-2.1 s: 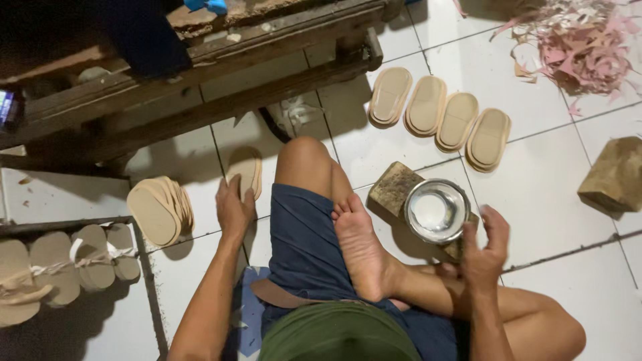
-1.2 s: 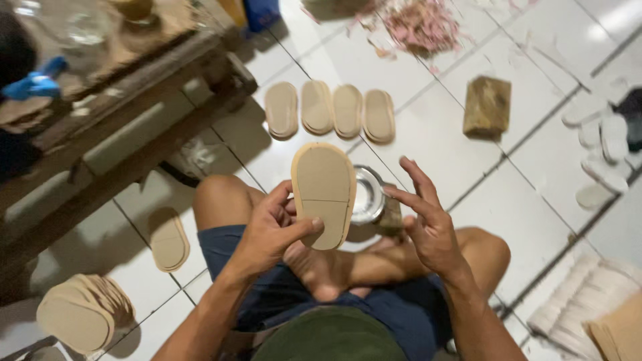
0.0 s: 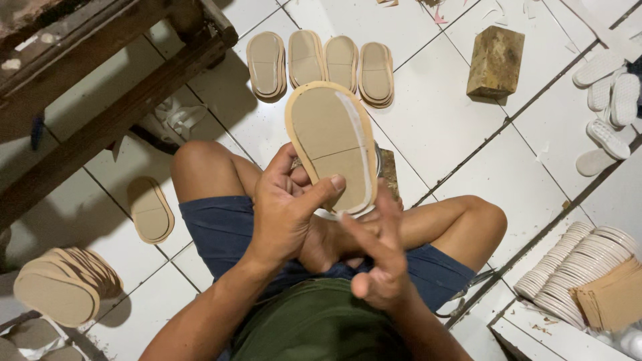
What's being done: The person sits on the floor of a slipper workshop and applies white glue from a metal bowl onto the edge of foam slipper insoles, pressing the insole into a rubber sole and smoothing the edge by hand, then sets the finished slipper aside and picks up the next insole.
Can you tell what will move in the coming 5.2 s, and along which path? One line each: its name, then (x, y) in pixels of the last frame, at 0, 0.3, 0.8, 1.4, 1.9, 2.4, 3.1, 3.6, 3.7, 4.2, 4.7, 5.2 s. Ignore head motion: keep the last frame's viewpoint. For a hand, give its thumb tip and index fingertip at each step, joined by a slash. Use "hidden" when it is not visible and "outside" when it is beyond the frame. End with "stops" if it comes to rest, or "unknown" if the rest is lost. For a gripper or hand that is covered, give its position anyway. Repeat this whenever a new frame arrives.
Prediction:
beige foam insole: (332, 149) (314, 166) (290, 171) (340, 222) (336, 167) (320, 161) (253, 145) (291, 161) (308, 162) (346, 196) (342, 212) (315, 165)
left hand: (333, 183)/(322, 146) (297, 186)/(288, 146) (287, 183)/(283, 141) (327, 247)/(348, 202) (334, 196)/(332, 146) (329, 175)/(311, 136) (227, 154)/(214, 133) (267, 134)/(280, 117) (301, 146)/(304, 116) (338, 200)/(344, 152) (334, 218)/(341, 171) (308, 159)/(307, 132)
right hand: (361, 290)/(344, 220) (345, 199)/(347, 168) (382, 172)/(374, 160) (451, 247)/(385, 196) (401, 305)/(357, 230) (359, 276)/(350, 208) (338, 185)/(345, 153) (417, 160)/(390, 151) (438, 176)/(400, 154) (485, 246)/(389, 193) (456, 222)/(378, 167) (399, 281)/(368, 215)

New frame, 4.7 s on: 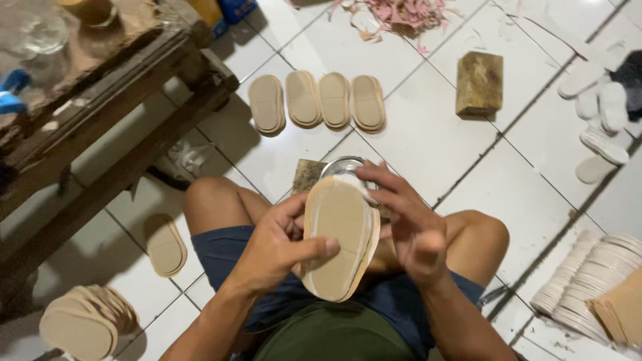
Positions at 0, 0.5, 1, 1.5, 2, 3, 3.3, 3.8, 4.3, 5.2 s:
beige foam insole: (340, 238) (313, 196) (249, 214) (335, 218) (352, 268) (337, 206) (329, 202) (338, 209) (302, 97) (302, 97)
beige foam insole: (164, 245) (164, 245) (164, 245) (164, 245) (164, 245) (164, 245) (164, 245) (164, 245) (164, 245) (173, 235)
left hand: (331, 245)/(336, 200) (305, 192)/(303, 167) (228, 194)/(231, 180) (329, 228)/(334, 184) (344, 282)/(357, 249) (329, 207)/(331, 172) (322, 202)/(323, 174) (325, 214)/(321, 192) (236, 208)/(236, 197) (166, 223)/(164, 220)
right hand: (437, 242)/(367, 196) (398, 300)/(366, 239) (354, 206)/(359, 195) (420, 274)/(369, 234) (442, 232)/(364, 220) (390, 315)/(376, 236) (378, 333)/(363, 253) (354, 232)/(385, 184) (328, 142)/(363, 100) (350, 197)/(352, 186)

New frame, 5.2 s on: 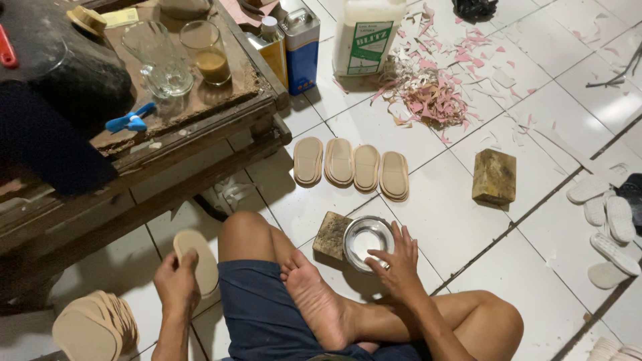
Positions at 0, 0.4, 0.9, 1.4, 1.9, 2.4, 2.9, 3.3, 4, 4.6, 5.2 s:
beige foam insole: (197, 263) (278, 232) (300, 253) (374, 276) (370, 259) (368, 240) (288, 236) (329, 256) (374, 275) (372, 242) (326, 259)
left hand: (193, 250)/(190, 248) (252, 222)/(264, 215) (289, 246)/(297, 233) (357, 306)/(371, 262) (358, 289)/(366, 245) (366, 266)/(359, 230) (279, 236)/(271, 216) (324, 264)/(325, 234) (362, 292)/(370, 253) (371, 254)/(357, 227) (311, 266)/(305, 232)
right hand: (367, 260)/(369, 250) (379, 258)/(378, 245) (376, 266)/(377, 256) (437, 343)/(396, 288) outside/(380, 312) outside/(367, 294) (355, 278)/(363, 252) (394, 281)/(385, 266) (426, 352)/(385, 297) outside/(386, 295) (360, 285)/(367, 254)

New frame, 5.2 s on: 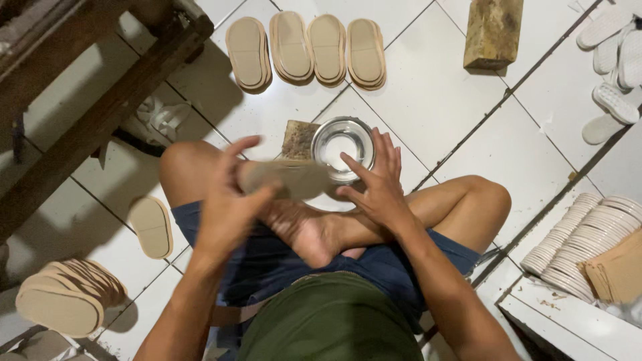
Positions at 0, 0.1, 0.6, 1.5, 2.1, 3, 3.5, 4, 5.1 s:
beige foam insole: (285, 179) (239, 174) (295, 161) (340, 221) (316, 158) (311, 172) (348, 241) (332, 199) (330, 207)
left hand: (272, 189)/(256, 148) (227, 169)/(215, 151) (291, 181)/(290, 135) (330, 248)/(345, 207) (318, 173)/(312, 132) (308, 184)/(307, 139) (336, 259)/(354, 220) (325, 215)/(332, 162) (324, 222)/(338, 183)
right hand: (337, 192)/(341, 155) (330, 188)/(334, 151) (395, 190)/(370, 172) (449, 203)/(363, 169) (376, 271)/(361, 206) (403, 249)/(359, 202) (450, 211)/(357, 201) (389, 288)/(369, 203) (432, 239)/(403, 187)

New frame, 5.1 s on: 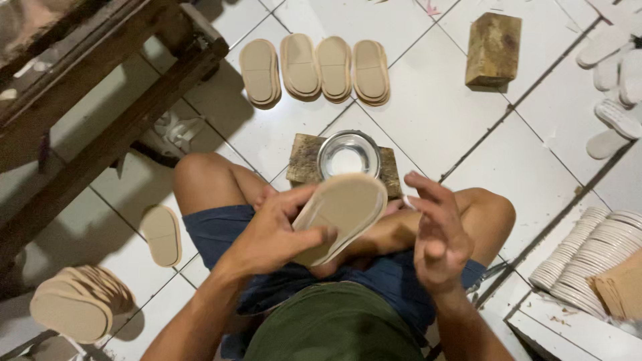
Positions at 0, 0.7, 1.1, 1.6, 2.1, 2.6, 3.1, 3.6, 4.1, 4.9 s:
beige foam insole: (336, 219) (335, 205) (358, 163) (332, 67) stops
beige foam insole: (162, 236) (162, 236) (162, 236) (162, 236) (165, 232) (264, 178) (340, 221) (322, 171) (298, 182) (333, 226)
left hand: (329, 232)/(343, 194) (336, 212)/(333, 182) (319, 199)/(316, 172) (179, 181)/(168, 172) (176, 224)/(131, 221) (256, 178)/(248, 150) (327, 241)/(338, 189) (321, 190)/(311, 147) (285, 198)/(271, 151) (319, 250)/(335, 206)
right hand: (435, 249)/(407, 199) (388, 224)/(404, 173) (375, 193)/(426, 150) (354, 122)/(395, 87) (339, 182)/(342, 155) (383, 167)/(367, 154) (432, 242)/(374, 200) (392, 297)/(352, 227) (340, 197)/(344, 168) (430, 254)/(371, 213)

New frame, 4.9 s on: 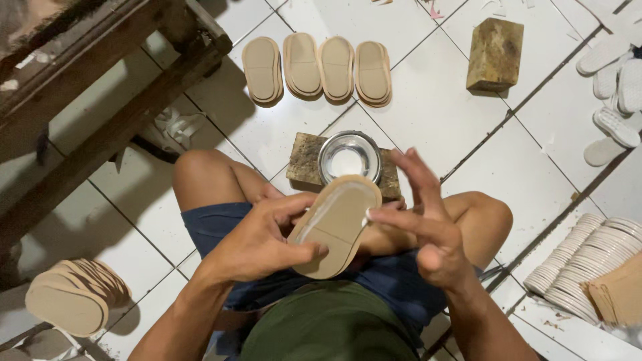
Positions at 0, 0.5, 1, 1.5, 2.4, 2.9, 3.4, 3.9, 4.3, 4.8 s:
beige foam insole: (334, 227) (330, 180) (329, 166) (286, 178) (344, 209) (331, 199) (316, 188) (283, 183) (332, 212) (334, 225)
left hand: (320, 250)/(337, 207) (327, 204)/(327, 157) (338, 181)/(318, 146) (277, 182)/(260, 149) (332, 225)/(338, 176) (320, 211)/(324, 167) (297, 209)/(295, 165) (278, 187)/(273, 151) (325, 229)/(336, 183) (327, 243)/(340, 200)
right hand: (432, 257)/(373, 214) (405, 301)/(357, 235) (380, 283)/(365, 210) (339, 198)/(345, 164) (465, 242)/(383, 199) (407, 256)/(362, 189) (343, 199)/(346, 167) (378, 186)/(363, 177) (434, 244)/(368, 201) (439, 235)/(371, 186)

